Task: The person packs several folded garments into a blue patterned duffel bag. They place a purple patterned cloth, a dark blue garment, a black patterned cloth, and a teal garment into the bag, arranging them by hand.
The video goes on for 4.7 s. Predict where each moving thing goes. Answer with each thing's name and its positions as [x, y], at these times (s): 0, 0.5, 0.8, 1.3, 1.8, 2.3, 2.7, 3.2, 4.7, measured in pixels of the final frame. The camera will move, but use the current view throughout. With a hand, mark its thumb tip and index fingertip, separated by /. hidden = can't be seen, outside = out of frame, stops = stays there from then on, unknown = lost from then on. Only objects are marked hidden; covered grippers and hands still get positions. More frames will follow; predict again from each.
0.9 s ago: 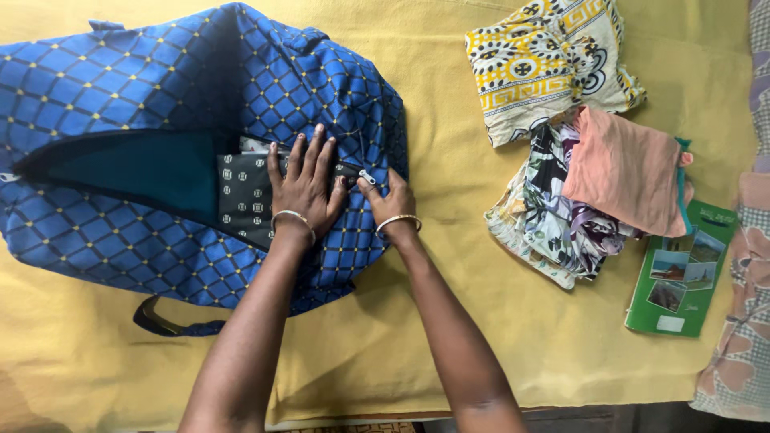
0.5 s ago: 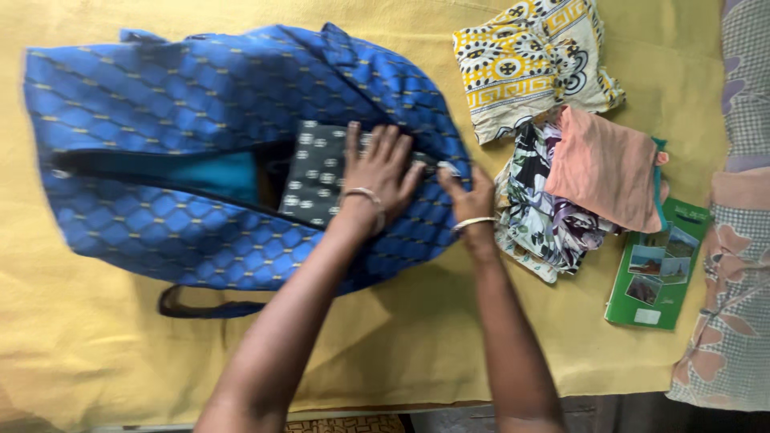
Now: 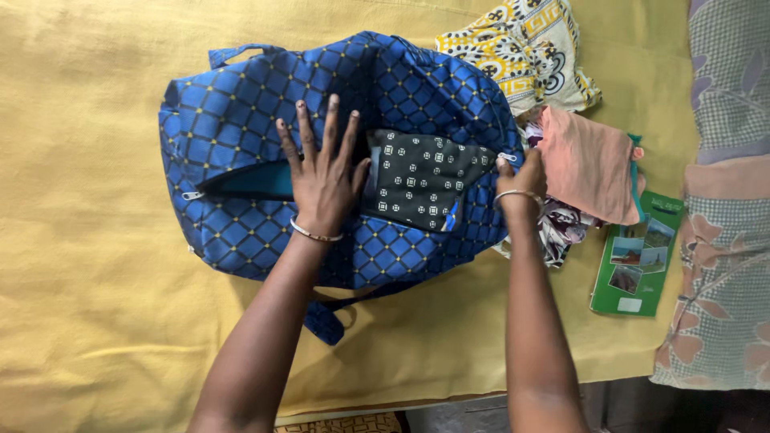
blue patterned duffel bag: [340, 162] [336, 167] [334, 165] [333, 168] [328, 178] stops
black patterned cloth: [421, 178] [406, 187] [404, 183] [401, 184] [418, 186] [415, 187] [421, 185] [428, 182] hidden
peach garment with teal trim: [590, 165] [590, 165] [590, 165] [590, 165] [590, 165] [590, 165] [590, 165] [607, 172] [440, 178]
left hand: [375, 163]/[361, 110] [366, 159]/[351, 113] [367, 160]/[351, 115] [365, 161]/[347, 119] [442, 178]/[428, 137] [441, 182]/[428, 143] [441, 184]/[433, 147] [444, 184]/[434, 147] [444, 200]/[440, 165]
right hand: [501, 160]/[524, 149] [387, 171]/[398, 131] [387, 169]/[399, 131] [389, 171]/[400, 133] [400, 177]/[410, 143] [439, 169]/[429, 150] [558, 191]/[570, 151] [594, 209]/[595, 166] [511, 238]/[480, 211]

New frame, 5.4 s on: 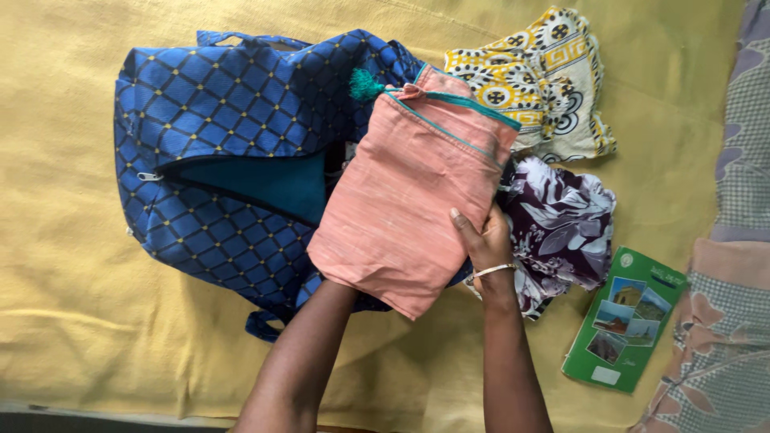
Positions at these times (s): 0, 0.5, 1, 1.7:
blue patterned duffel bag: [301, 172] [301, 172] [301, 172] [288, 184]
left hand: [412, 217]/[417, 185] [406, 220]/[414, 193] [399, 221]/[409, 197] [260, 195]/[272, 170]
right hand: [453, 213]/[460, 195] [446, 211]/[464, 202] [429, 200]/[442, 191] [436, 204]/[448, 209]

